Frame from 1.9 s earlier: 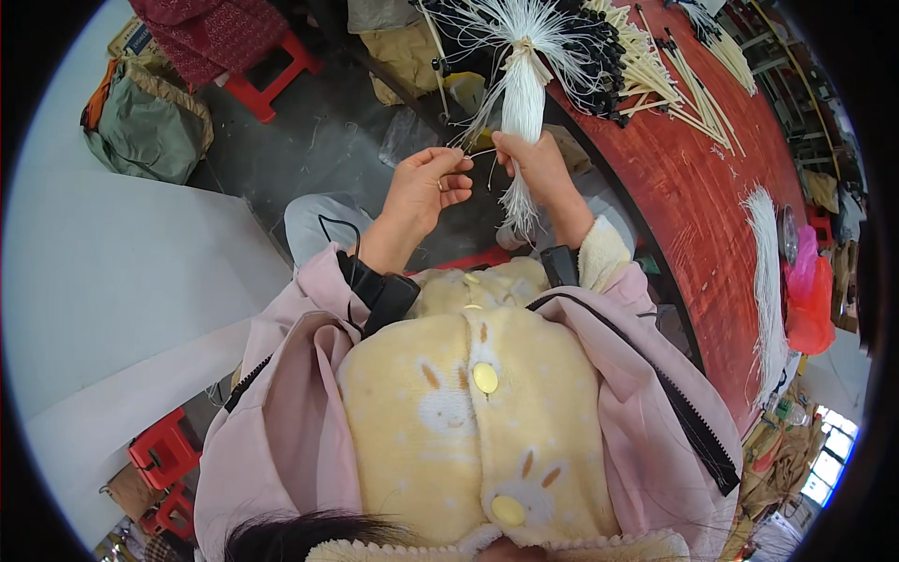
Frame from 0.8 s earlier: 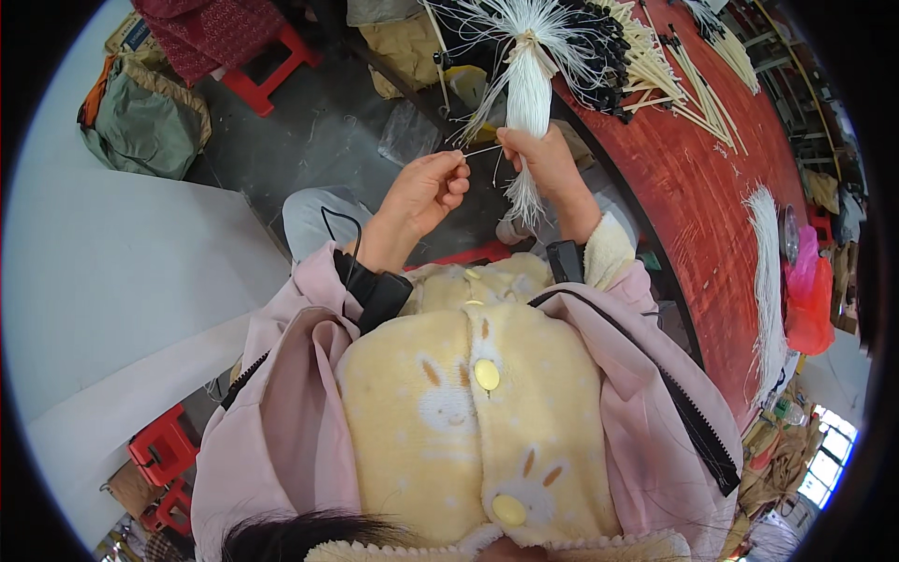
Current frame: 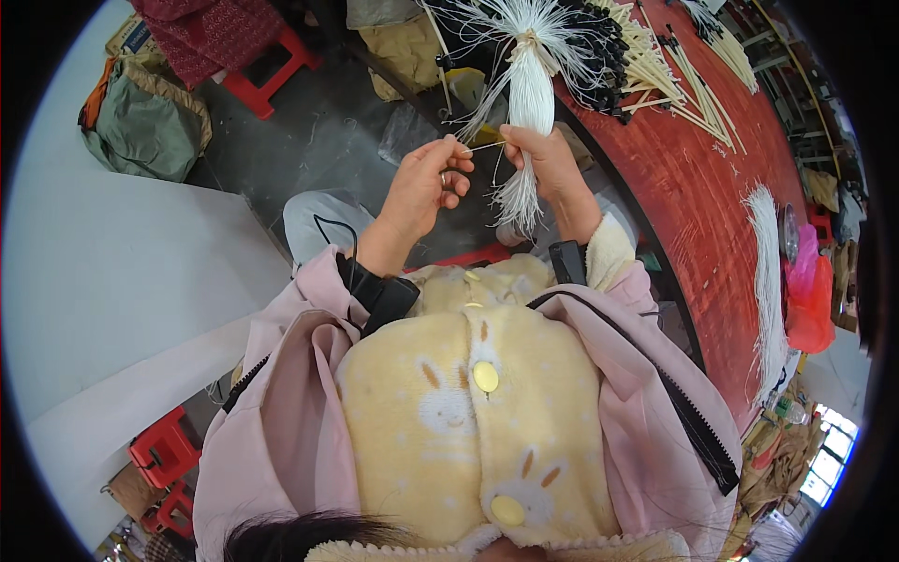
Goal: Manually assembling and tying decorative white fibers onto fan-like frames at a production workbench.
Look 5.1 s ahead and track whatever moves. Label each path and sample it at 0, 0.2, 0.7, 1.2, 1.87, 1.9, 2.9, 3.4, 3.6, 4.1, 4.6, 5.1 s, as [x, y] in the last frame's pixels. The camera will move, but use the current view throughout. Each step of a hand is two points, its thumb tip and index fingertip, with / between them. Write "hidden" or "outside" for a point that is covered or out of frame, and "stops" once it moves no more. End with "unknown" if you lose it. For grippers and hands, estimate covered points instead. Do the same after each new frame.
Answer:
left hand: [458, 143]/[465, 156] [462, 151]/[464, 162] [460, 143]/[458, 149] [481, 167]/[476, 174] [498, 138]/[504, 144] [501, 131]/[507, 137] [478, 149]/[477, 153] [472, 144]/[467, 146] [462, 145]/[457, 150] [470, 152]/[468, 163] [456, 158]/[466, 173] [454, 161]/[456, 169]
right hand: [506, 128]/[510, 137] [505, 128]/[510, 139] [503, 133]/[505, 140] [502, 124]/[493, 134] [500, 123]/[494, 138] [501, 124]/[495, 139] [491, 135]/[490, 145] [497, 135]/[497, 148] [497, 132]/[500, 146] stops

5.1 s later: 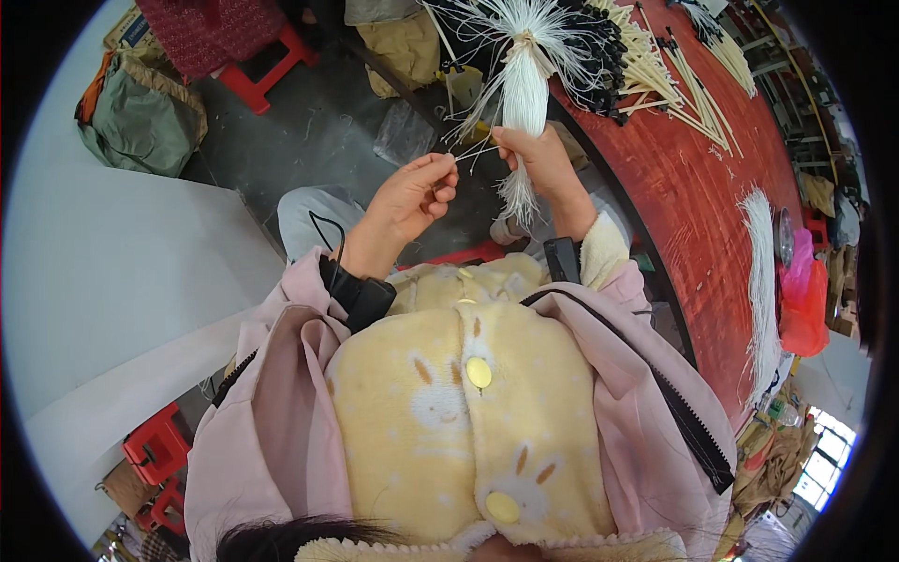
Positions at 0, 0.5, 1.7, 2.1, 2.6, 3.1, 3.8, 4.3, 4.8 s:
bundle of white strings: [525, 104] [526, 104] [519, 120] [517, 103] [518, 105] [517, 105] [509, 100] stops
right hand: [497, 130]/[501, 139] [501, 127]/[501, 136] [493, 128]/[493, 133] [488, 130]/[488, 137] [488, 130]/[487, 138] [487, 128]/[486, 135] [477, 130]/[481, 143] stops

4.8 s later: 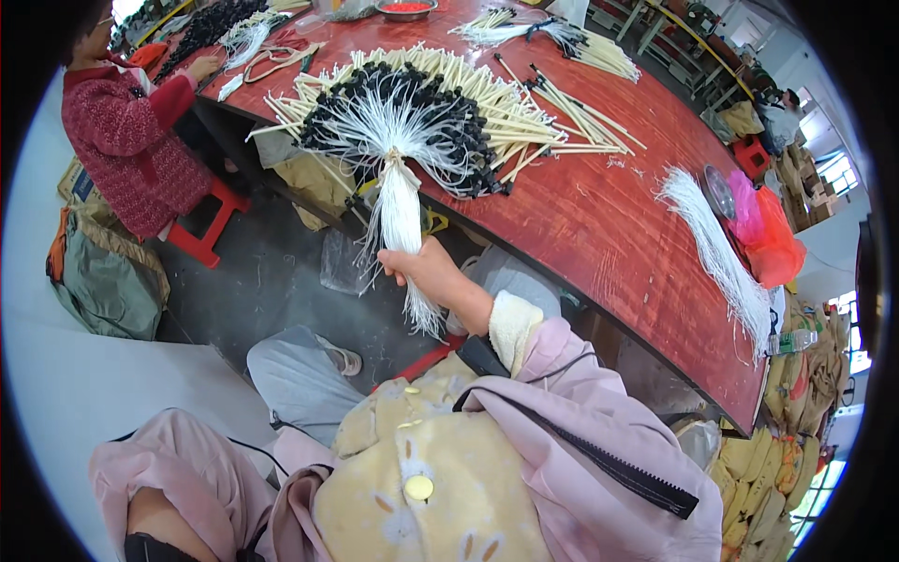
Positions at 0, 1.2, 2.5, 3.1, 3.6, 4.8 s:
left hand: [148, 231]/[204, 115] [110, 295]/[157, 251] [370, 308]/[372, 309] [373, 274]/[372, 273] [382, 274]/[380, 277] [373, 286]/[377, 295]

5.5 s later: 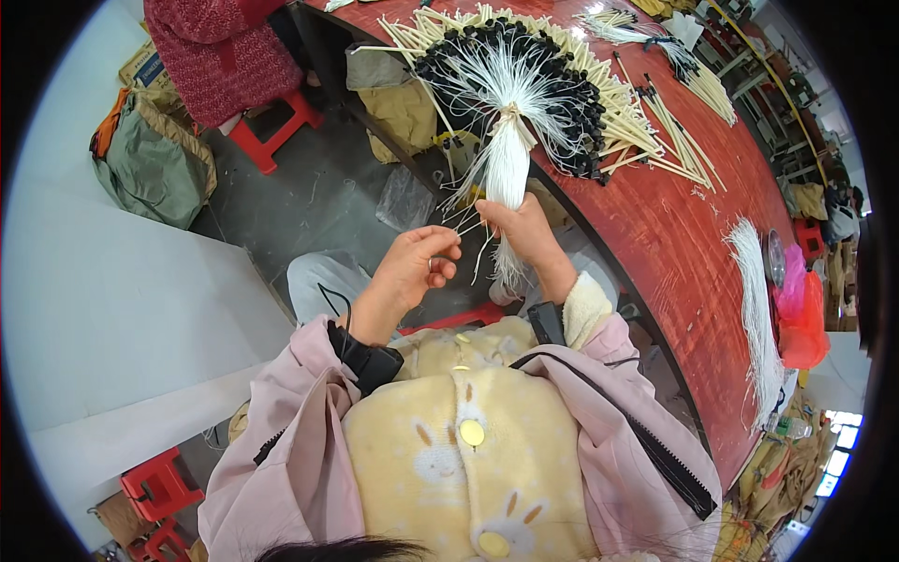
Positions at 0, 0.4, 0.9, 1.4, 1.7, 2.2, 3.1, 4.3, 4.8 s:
left hand: [448, 230]/[453, 242] [435, 228]/[433, 237] [467, 250]/[469, 255] [474, 226]/[478, 229] [474, 232]/[479, 234] [468, 231]/[470, 234] [457, 210]/[452, 209] [462, 212]/[458, 213] [443, 203]/[446, 215]

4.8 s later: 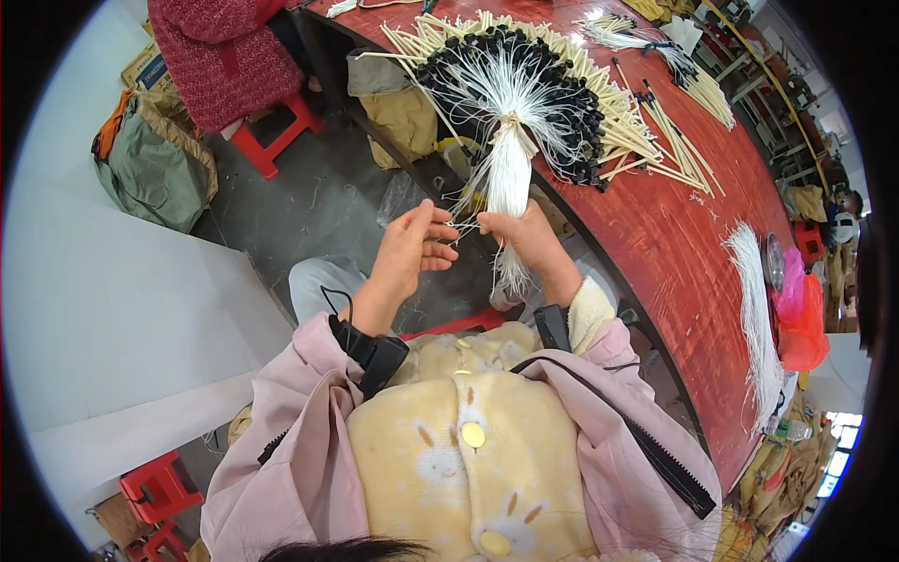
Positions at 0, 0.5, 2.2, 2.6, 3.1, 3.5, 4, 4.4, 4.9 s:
left hand: [445, 211]/[447, 222] [444, 236]/[447, 247] [460, 237]/[461, 242] [453, 195]/[454, 200] [453, 237]/[450, 231] [457, 234]/[452, 239] [444, 225]/[438, 226] [437, 218]/[441, 227] [434, 242]/[437, 253]

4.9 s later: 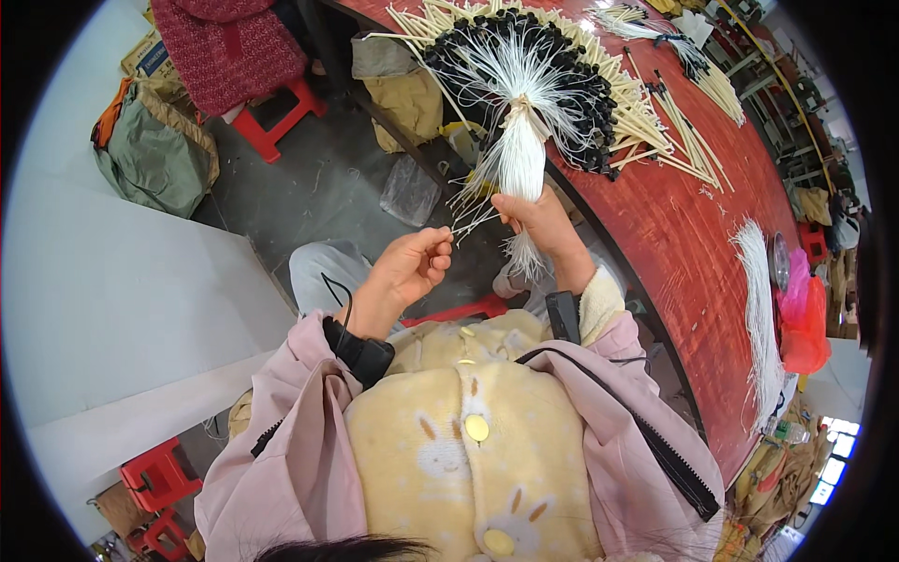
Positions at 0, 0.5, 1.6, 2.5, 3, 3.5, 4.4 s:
left hand: [442, 226]/[444, 237] [453, 233]/[454, 244] [507, 232]/[503, 234] [477, 251]/[476, 254] [471, 197]/[471, 192] [474, 217]/[472, 214] [456, 213]/[454, 220]

